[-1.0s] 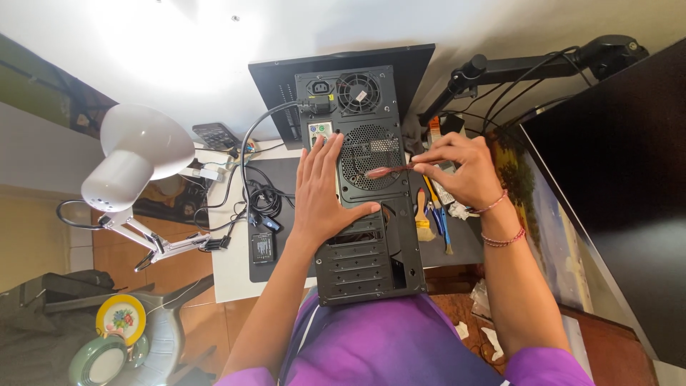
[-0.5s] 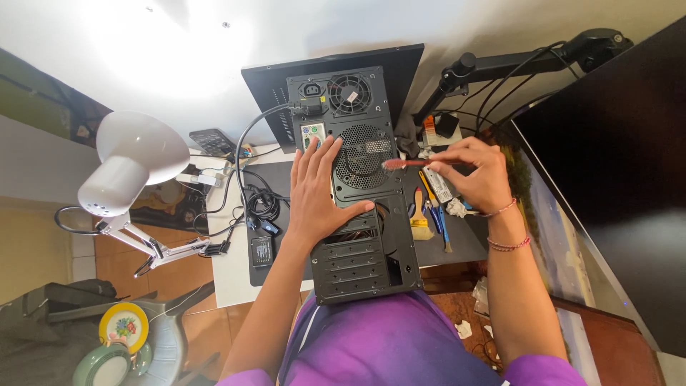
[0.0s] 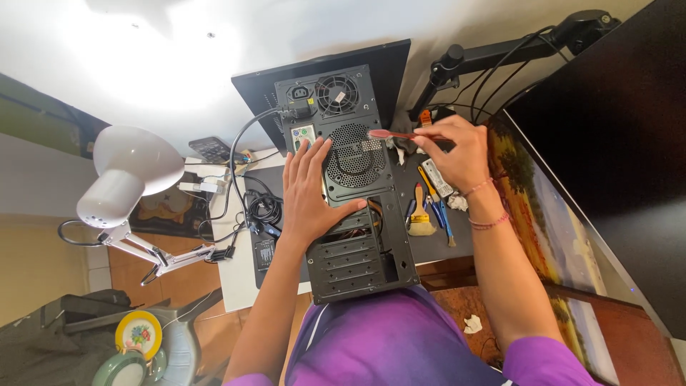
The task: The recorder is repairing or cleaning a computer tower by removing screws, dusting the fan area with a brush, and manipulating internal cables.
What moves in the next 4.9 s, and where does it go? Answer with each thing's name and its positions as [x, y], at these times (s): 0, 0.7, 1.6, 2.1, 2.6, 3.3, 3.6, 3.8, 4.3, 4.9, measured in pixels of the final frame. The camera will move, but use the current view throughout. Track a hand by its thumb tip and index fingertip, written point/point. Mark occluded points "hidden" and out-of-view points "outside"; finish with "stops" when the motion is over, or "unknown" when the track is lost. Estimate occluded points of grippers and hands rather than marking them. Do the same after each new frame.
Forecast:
red toothbrush: [411, 135] [331, 121] stops
wooden paintbrush with red tip: [419, 210] [419, 210] [419, 210] [419, 210] [442, 168] [382, 158] [437, 144] [406, 157] [425, 136] [393, 127]
left hand: [367, 205]/[327, 141] [366, 204]/[339, 154] [443, 190]/[449, 174] [428, 176]/[428, 160] [465, 152]/[469, 132] [326, 160]/[332, 132] [323, 166]/[331, 138] [322, 169]/[334, 138] [339, 171]/[326, 132] [323, 168]/[314, 125]
right hand: [417, 139]/[420, 131] [346, 120]/[341, 116] [420, 184]/[422, 181] [415, 213]/[427, 204] [429, 170]/[427, 168] [352, 168]/[355, 144] [402, 147]/[407, 130] [367, 170]/[369, 151] [378, 141]/[386, 120] [351, 140]/[357, 119]

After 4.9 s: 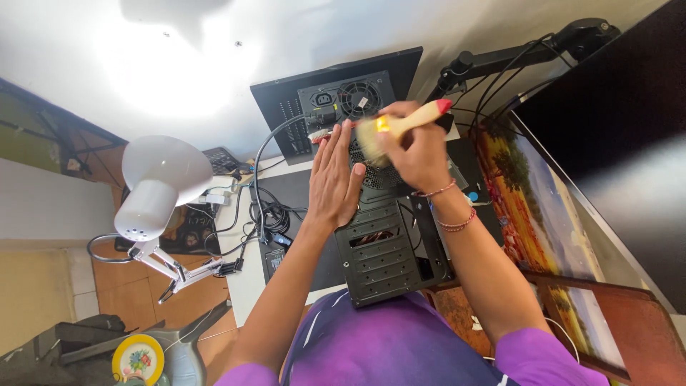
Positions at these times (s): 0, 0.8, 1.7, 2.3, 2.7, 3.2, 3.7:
wooden paintbrush with red tip: [402, 124] [421, 108] [407, 140] [421, 154] [457, 130] [401, 125] [390, 127]
right hand: [381, 134]/[387, 114] [402, 114]/[412, 98] [390, 152]/[391, 135] [407, 164]/[406, 146] [436, 133]/[444, 117] [388, 127]/[395, 107] [373, 138]/[374, 120]

